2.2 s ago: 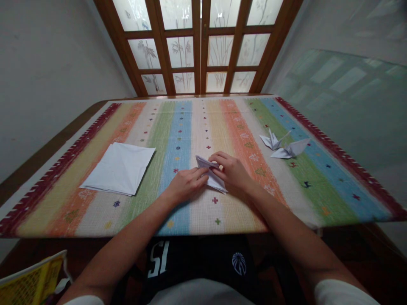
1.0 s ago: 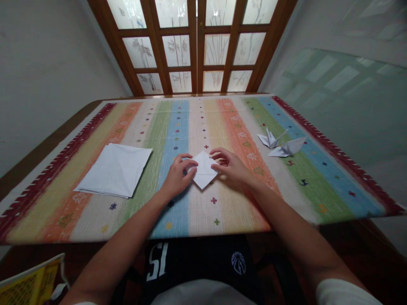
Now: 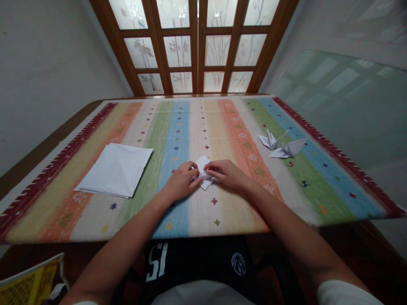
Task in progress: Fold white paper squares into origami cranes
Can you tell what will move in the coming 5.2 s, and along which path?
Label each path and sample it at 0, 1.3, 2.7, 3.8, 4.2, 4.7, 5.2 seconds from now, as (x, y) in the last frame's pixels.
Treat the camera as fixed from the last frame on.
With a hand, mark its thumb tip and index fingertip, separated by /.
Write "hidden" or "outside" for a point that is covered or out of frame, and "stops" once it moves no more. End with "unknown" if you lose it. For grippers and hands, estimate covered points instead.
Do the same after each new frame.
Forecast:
left hand: (202, 180)/(199, 179) (197, 171)/(201, 168) (196, 175)/(196, 172) (197, 183)/(197, 182) (198, 177)/(200, 173) (197, 177)/(198, 174) (197, 177)/(202, 162)
right hand: (206, 174)/(204, 176) (211, 168)/(205, 159) (207, 179)/(204, 162) (205, 181)/(205, 184) (207, 173)/(203, 162) (209, 169)/(204, 157) (208, 168)/(205, 162)

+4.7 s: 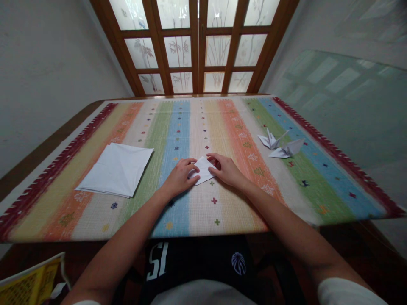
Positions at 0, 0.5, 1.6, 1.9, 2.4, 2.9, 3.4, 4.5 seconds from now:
left hand: (197, 177)/(198, 174) (197, 177)/(202, 162) (197, 177)/(199, 173) (195, 172)/(199, 170) (202, 187)/(202, 172) (203, 189)/(204, 168) (205, 188)/(204, 165) (207, 183)/(204, 163)
right hand: (209, 169)/(204, 157) (209, 168)/(205, 162) (207, 175)/(207, 171) (208, 172)/(206, 168) (212, 171)/(210, 166) (212, 166)/(212, 168) (212, 162)/(213, 164) (206, 189)/(199, 177)

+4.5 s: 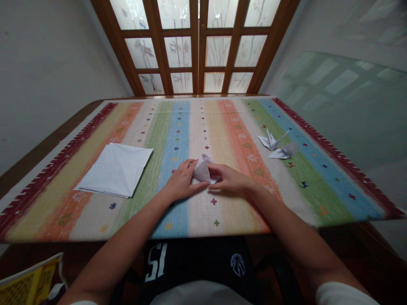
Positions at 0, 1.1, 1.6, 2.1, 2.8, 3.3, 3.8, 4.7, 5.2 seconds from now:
partly folded white origami paper: (203, 172) (206, 172) (207, 175) (208, 176) (206, 173) (210, 176) (209, 178) (207, 185) (205, 185)
left hand: (206, 183)/(204, 164) (204, 183)/(204, 162) (206, 185)/(206, 163) (206, 187)/(209, 165) (209, 185)/(208, 161) (204, 180)/(209, 166) (202, 181)/(209, 170) (204, 180)/(204, 177) (201, 178)/(200, 174)
right hand: (206, 190)/(199, 178) (212, 169)/(205, 157) (213, 168)/(211, 168) (213, 170)/(207, 169) (214, 172)/(202, 165) (212, 167)/(211, 168) (213, 172)/(212, 171) (208, 174)/(208, 176) (210, 183)/(206, 177)

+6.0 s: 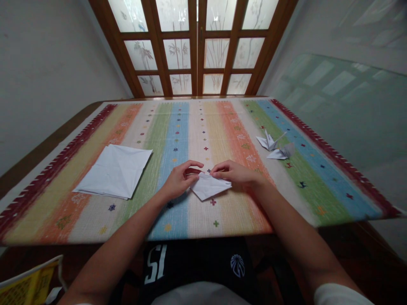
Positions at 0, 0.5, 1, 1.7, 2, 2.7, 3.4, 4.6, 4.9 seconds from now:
partly folded white origami paper: (207, 186) (208, 183) (210, 186) (207, 185) (205, 177) stops
left hand: (199, 178)/(202, 169) (200, 178)/(203, 169) (201, 179)/(201, 175) (201, 176)/(202, 174) (201, 176)/(201, 169) (194, 177)/(202, 173) (201, 186)/(199, 177) (202, 188)/(203, 164) (203, 187)/(202, 163)
right hand: (211, 178)/(210, 180) (205, 177)/(204, 177) (204, 177)/(203, 179) (207, 173)/(204, 175) (210, 179)/(206, 169) (213, 174)/(211, 175) (210, 173)/(207, 169) (214, 166)/(211, 168) (213, 165)/(212, 166)

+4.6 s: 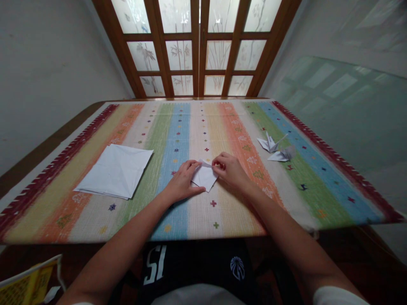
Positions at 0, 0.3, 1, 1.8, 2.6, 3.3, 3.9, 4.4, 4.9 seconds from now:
left hand: (203, 189)/(204, 165) (204, 188)/(203, 164) (206, 187)/(203, 161) (206, 181)/(203, 161) (203, 185)/(206, 164) (206, 187)/(200, 177) (209, 190)/(204, 174) (208, 194)/(206, 179) (203, 190)/(206, 180)
right hand: (214, 167)/(212, 169) (213, 166)/(212, 167) (206, 167)/(203, 167) (204, 178)/(203, 177) (212, 168)/(205, 157) (213, 172)/(212, 171) (210, 177)/(202, 166) (220, 171)/(210, 170) (212, 183)/(208, 177)

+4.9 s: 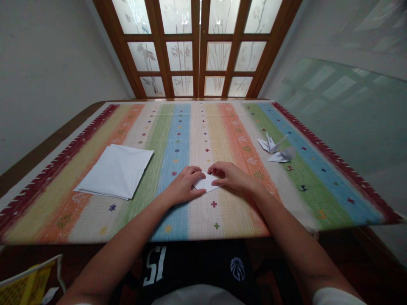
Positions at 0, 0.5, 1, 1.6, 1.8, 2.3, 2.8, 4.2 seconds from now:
partly folded white origami paper: (207, 182) (203, 178) (203, 174) (204, 178) (204, 178) (204, 176) (203, 176) (197, 168)
left hand: (204, 191)/(206, 181) (203, 187)/(204, 177) (197, 182)/(199, 178) (194, 180)/(200, 178) (198, 179)/(200, 178) (194, 172)/(196, 168) (196, 173)/(200, 174) (188, 175)/(197, 163)
right hand: (212, 183)/(208, 177) (209, 186)/(205, 182) (210, 180)/(208, 180) (211, 180)/(208, 180) (211, 177)/(209, 178) (210, 171)/(205, 167) (207, 173)/(202, 160) (205, 173)/(203, 170)

